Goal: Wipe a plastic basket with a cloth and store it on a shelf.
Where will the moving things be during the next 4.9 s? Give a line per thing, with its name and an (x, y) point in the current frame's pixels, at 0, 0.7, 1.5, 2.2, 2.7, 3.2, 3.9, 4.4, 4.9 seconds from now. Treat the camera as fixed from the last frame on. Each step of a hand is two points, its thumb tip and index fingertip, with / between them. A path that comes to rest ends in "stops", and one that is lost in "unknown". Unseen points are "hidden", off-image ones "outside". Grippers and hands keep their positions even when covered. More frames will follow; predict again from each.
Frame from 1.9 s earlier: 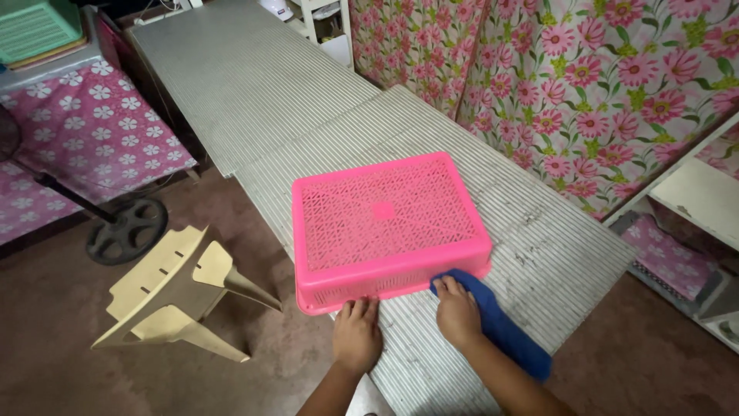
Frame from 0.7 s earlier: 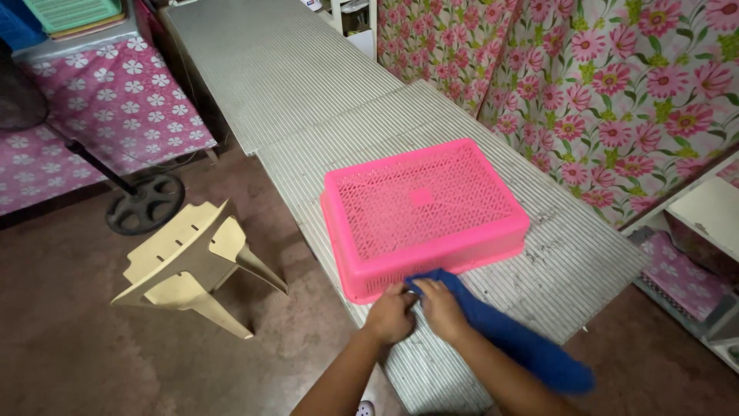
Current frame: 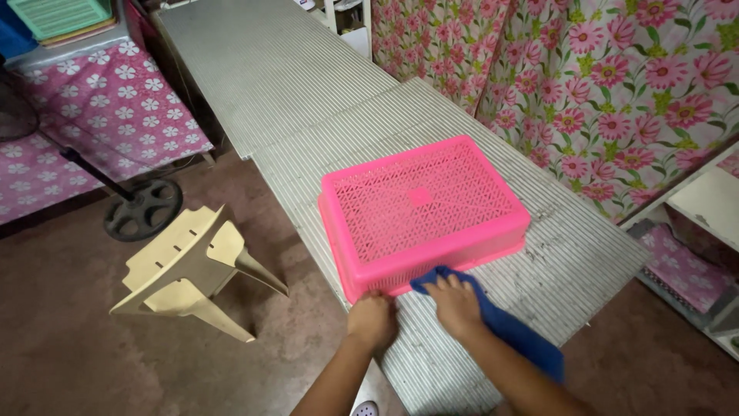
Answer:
pink plastic basket: (420, 211) (432, 207) (444, 201) (393, 199) (399, 203) (397, 211) (403, 206) (405, 209) (411, 213)
blue cloth: (506, 325) (512, 314) (515, 324) (500, 319) (507, 329) (514, 328) (493, 329) (467, 290) (505, 316)
left hand: (390, 311)/(388, 309) (410, 331)/(417, 315) (407, 299)/(404, 286) (433, 305)/(440, 294) (386, 309)/(387, 301) (404, 314)/(401, 312) (425, 329)/(417, 299) (429, 284)/(444, 263) (415, 289)/(420, 257)
right hand: (441, 296)/(426, 285) (461, 294)/(453, 287) (452, 300)/(441, 291) (491, 282)/(488, 276) (443, 301)/(439, 294) (457, 302)/(446, 292) (480, 266)/(478, 260) (504, 289)/(508, 241) (518, 289)/(534, 269)

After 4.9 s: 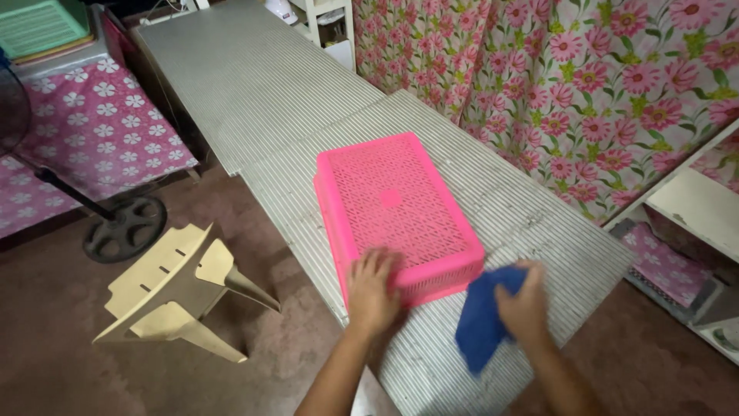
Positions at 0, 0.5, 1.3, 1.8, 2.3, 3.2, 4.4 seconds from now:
pink plastic basket: (393, 215) (394, 221) (404, 228) (406, 236) (420, 236) (453, 235) (457, 236)
blue cloth: (486, 313) (469, 271) (500, 279) (480, 300) (527, 277) (564, 278) (479, 314)
left hand: (399, 290)/(403, 258) (386, 310)/(396, 266) (446, 335)/(440, 293) (389, 302)/(387, 252) (431, 296)/(428, 274) (404, 306)/(398, 269) (381, 307)/(402, 269)
right hand: (498, 286)/(512, 266) (426, 288)/(414, 275) (456, 286)/(460, 277) (442, 299)/(447, 293) (476, 268)/(479, 255) (513, 271)/(512, 265) (416, 316)/(404, 303)

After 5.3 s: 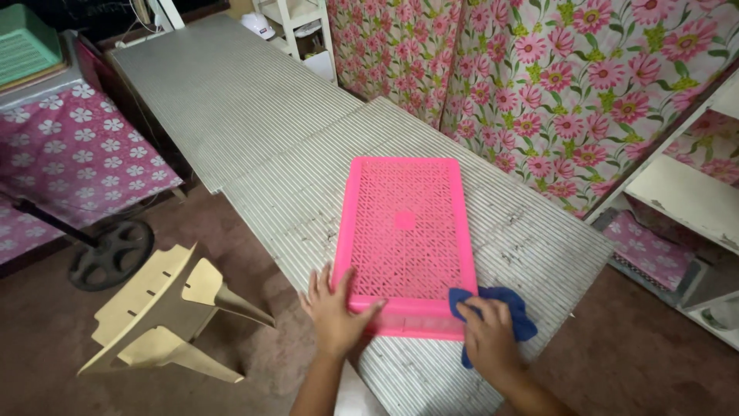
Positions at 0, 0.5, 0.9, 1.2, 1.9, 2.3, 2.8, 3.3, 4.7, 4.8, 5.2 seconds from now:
pink plastic basket: (405, 237) (422, 235) (427, 239) (424, 240) (418, 243) (408, 244) (433, 241) (483, 244) (414, 247) (414, 247) (413, 271)
blue cloth: (503, 313) (466, 319) (514, 337) (487, 337) (498, 321) (522, 313) (499, 319) (549, 295) (522, 231) (478, 225) (472, 284)
left hand: (387, 303)/(359, 268) (397, 323)/(386, 276) (419, 336)/(401, 287) (402, 343)/(402, 289) (440, 331)/(444, 277) (445, 286)/(452, 277) (365, 265)/(364, 248) (453, 331)/(443, 291) (414, 310)/(413, 275) (431, 315)/(433, 278) (420, 327)/(420, 312)
right hand: (469, 321)/(456, 304) (418, 318)/(407, 301) (465, 319)/(453, 301) (430, 333)/(418, 313) (496, 301)/(490, 288) (484, 286)/(474, 270) (431, 297)/(423, 278) (523, 298)/(515, 270) (523, 223)/(531, 189) (473, 236)/(479, 208) (456, 297)/(467, 278)

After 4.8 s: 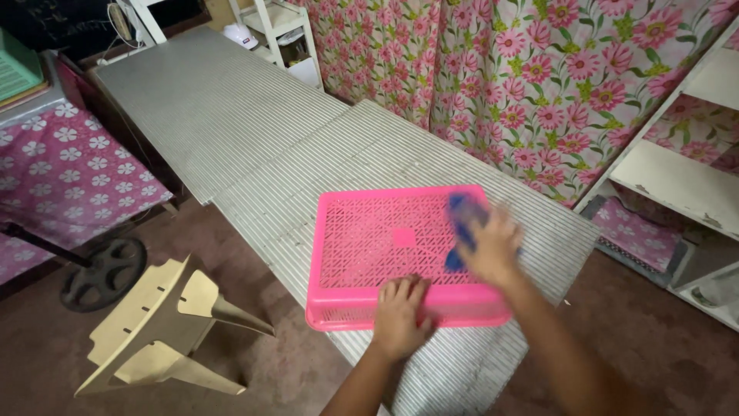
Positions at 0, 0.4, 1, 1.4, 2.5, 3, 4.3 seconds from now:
pink plastic basket: (405, 251) (405, 274) (404, 272) (413, 271) (427, 268) (421, 285) (426, 282)
blue cloth: (466, 226) (465, 285) (484, 266) (456, 276) (508, 246) (476, 238) (372, 208)
left hand: (426, 317)/(426, 281) (414, 329)/(414, 315) (399, 315)/(377, 262) (405, 324)/(375, 259) (413, 318)/(368, 264) (362, 287)/(326, 259) (366, 283)/(321, 260)
right hand: (462, 237)/(467, 210) (450, 298)/(460, 280) (489, 277)/(490, 265) (418, 300)/(417, 293) (457, 247)/(453, 236) (446, 254)/(447, 234) (361, 231)/(368, 217)

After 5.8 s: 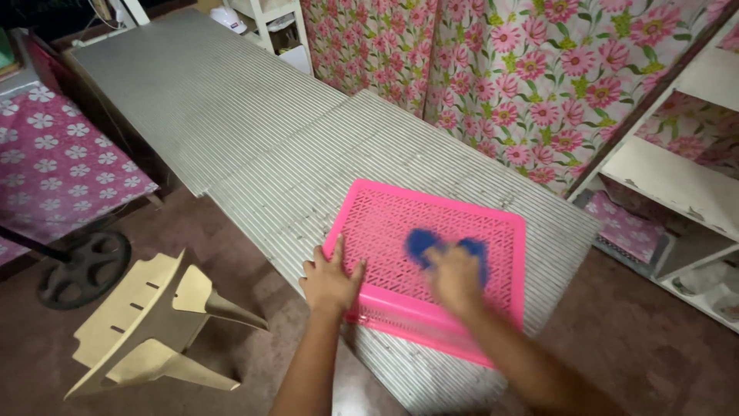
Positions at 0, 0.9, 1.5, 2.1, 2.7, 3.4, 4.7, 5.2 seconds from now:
pink plastic basket: (428, 261) (443, 246) (444, 247) (407, 229) (411, 231) (455, 205) outside outside
blue cloth: (445, 252) (483, 243) (462, 268) (492, 280) (567, 274) stops
left hand: (364, 261)/(341, 237) (435, 344)/(411, 290) (392, 311)/(395, 273) (414, 314)/(401, 283) (392, 311)/(387, 282) (426, 286)/(422, 243) outside outside
right hand: (431, 272)/(429, 258) (493, 271)/(485, 247) (475, 305)/(467, 267) (482, 313)/(508, 267) (426, 317)/(429, 286) (471, 295)/(481, 259) outside outside

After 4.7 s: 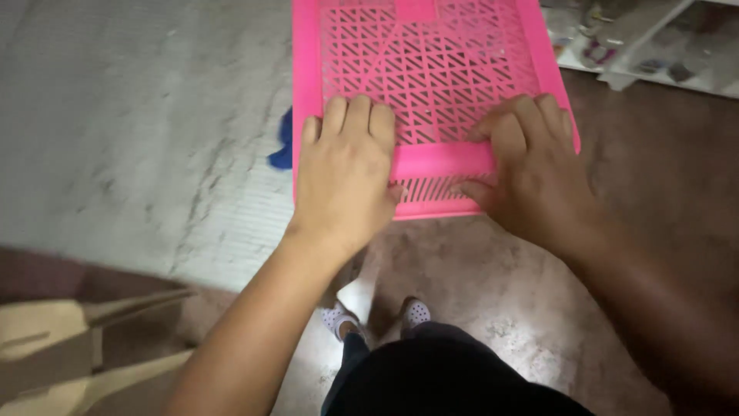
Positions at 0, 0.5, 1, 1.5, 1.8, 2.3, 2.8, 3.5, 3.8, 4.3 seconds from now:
pink plastic basket: (425, 81) (422, 67) (412, 78) (414, 77) (432, 73) (456, 70) (462, 73) (480, 71) (475, 62) (492, 42)
left hand: (394, 189)/(381, 131) (407, 177)/(389, 126) (396, 177)/(378, 122) (387, 171)/(378, 114) (381, 171)/(387, 122) (404, 171)/(400, 106) (413, 166)/(415, 102) (425, 171)/(416, 102) (424, 164)/(412, 102) (440, 162)/(426, 88)
right hand: (446, 182)/(485, 136) (462, 170)/(488, 113) (459, 163)/(476, 127) (451, 177)/(478, 128) (456, 184)/(484, 135) (472, 178)/(512, 124) (495, 166)/(528, 118) (504, 171)/(543, 110) (502, 168)/(542, 102) (523, 160)/(558, 86)

